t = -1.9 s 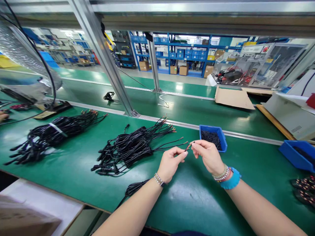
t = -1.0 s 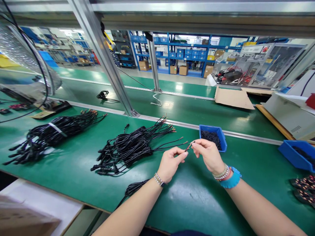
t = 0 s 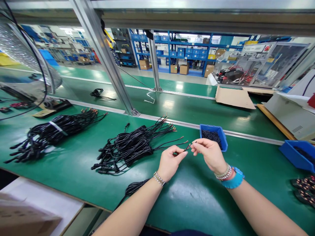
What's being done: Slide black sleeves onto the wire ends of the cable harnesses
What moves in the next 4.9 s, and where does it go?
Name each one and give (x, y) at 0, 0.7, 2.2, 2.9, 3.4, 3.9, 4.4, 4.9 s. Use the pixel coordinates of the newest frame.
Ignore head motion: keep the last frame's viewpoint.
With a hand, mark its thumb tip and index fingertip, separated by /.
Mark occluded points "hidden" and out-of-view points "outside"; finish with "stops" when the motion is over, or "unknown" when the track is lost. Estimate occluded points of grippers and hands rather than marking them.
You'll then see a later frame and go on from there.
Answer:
black coiled cable harness: (135, 187) (135, 187) (131, 188) (131, 188) (126, 189) (130, 187) stops
left hand: (187, 153)/(185, 154) (187, 153)/(185, 155) (190, 154)/(193, 160) (190, 153)/(191, 157) (189, 151)/(191, 154) (185, 146)/(188, 151) (186, 150)/(186, 152) (187, 150)/(187, 152)
right hand: (194, 144)/(192, 145) (194, 144)/(190, 145) (211, 141)/(209, 142) (205, 142)/(203, 143) (208, 137)/(207, 140) (197, 140)/(197, 140) (194, 142)/(194, 143) (194, 142)/(194, 144)

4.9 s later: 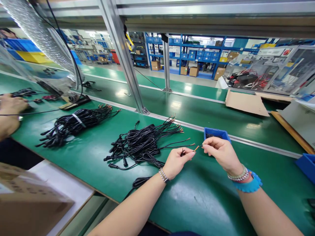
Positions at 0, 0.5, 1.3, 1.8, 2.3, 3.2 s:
left hand: (195, 153)/(195, 155) (195, 153)/(196, 156) (194, 153)/(191, 155) (194, 152)/(193, 159) (194, 152)/(194, 161) (191, 145)/(196, 137)
right hand: (203, 146)/(202, 147) (200, 150)/(199, 153) (200, 147)/(200, 148) (201, 146)/(200, 145) (202, 145)/(200, 143) (181, 158)/(177, 160)

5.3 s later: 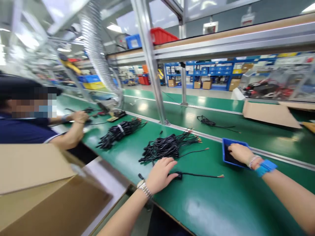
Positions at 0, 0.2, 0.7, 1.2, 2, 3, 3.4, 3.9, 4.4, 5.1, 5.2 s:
black coiled cable harness: (176, 176) (170, 177) (170, 177) (170, 178) (173, 175) stops
left hand: (176, 174)/(178, 163) (159, 153)/(159, 146) (170, 150)/(170, 147) (218, 170)/(217, 171) (216, 157)/(216, 156) (218, 159)/(211, 159) (216, 161)/(213, 162) (216, 161)/(213, 162) (219, 165)/(215, 165) stops

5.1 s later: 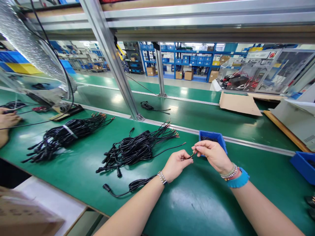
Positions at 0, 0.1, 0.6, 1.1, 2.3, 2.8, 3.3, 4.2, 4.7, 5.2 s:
black coiled cable harness: (138, 184) (138, 184) (138, 185) (138, 185) (139, 184) (138, 184) (138, 185) (134, 183) (132, 190) (131, 188)
left hand: (195, 161)/(189, 162) (195, 161)/(189, 162) (194, 160)/(188, 160) (190, 154)/(187, 153) (191, 153)/(192, 157) (191, 153)/(192, 158) (187, 150)/(190, 154) (181, 147)/(181, 148) (188, 156)/(186, 158) (188, 158)/(186, 160)
right hand: (196, 148)/(195, 147) (197, 148)/(195, 147) (194, 152)/(191, 147) (196, 147)/(195, 148) (196, 145)/(195, 146) (195, 146)/(194, 148) (190, 151)/(188, 154) (207, 139)/(207, 140) (197, 146)/(195, 146) (193, 149)/(192, 150)

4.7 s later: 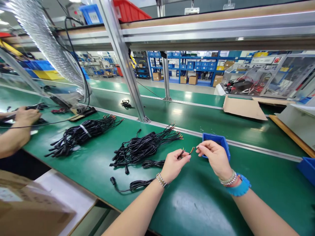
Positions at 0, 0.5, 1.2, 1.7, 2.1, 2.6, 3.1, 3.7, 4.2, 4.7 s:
black coiled cable harness: (140, 185) (140, 184) (139, 184) (139, 183) (139, 184) (139, 183) (139, 184) (139, 183) (139, 183) (152, 162)
left hand: (192, 156)/(190, 159) (192, 158)/(190, 161) (189, 154)/(189, 161) (190, 155)/(191, 159) (191, 157)/(193, 162) (192, 158)/(194, 164) (190, 156)/(190, 161) (191, 158)/(190, 162) (190, 157)/(189, 162) (183, 138)/(188, 143)
right hand: (200, 146)/(199, 147) (196, 149)/(196, 151) (210, 149)/(209, 152) (198, 145)/(199, 147) (199, 148)/(200, 148) (199, 155)/(200, 155) (194, 152)/(193, 148) (197, 146)/(197, 148) (195, 148)/(196, 149) (187, 155)/(185, 150)

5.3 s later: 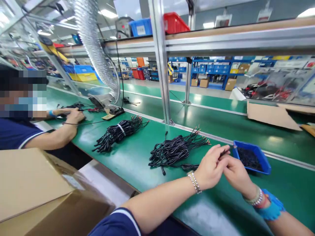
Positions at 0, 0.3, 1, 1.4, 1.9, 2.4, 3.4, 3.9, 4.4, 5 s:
black coiled cable harness: (190, 168) (213, 151) (188, 115) stops
black coiled cable harness: (190, 167) (213, 146) hidden hidden hidden hidden hidden hidden hidden hidden
black coiled cable harness: hidden hidden hidden hidden hidden (164, 188) (170, 187) (174, 186) (176, 183) (156, 184)
left hand: (228, 158)/(230, 145) (183, 161)/(181, 141) (176, 157)/(180, 142) (172, 156)/(177, 143) (160, 162)/(169, 154) (160, 188)/(169, 180) (195, 176)/(196, 172) (203, 157)/(204, 159) (203, 157)/(200, 159) (196, 151)/(199, 151)
right hand: (219, 159)/(219, 164) (218, 113)/(222, 119) (212, 114)/(211, 115) (181, 139)/(179, 137) (209, 141)/(206, 141) (235, 154)/(231, 150) (230, 148)/(229, 151) (222, 151)/(222, 153) (201, 155)/(201, 158) (208, 149)/(208, 151)

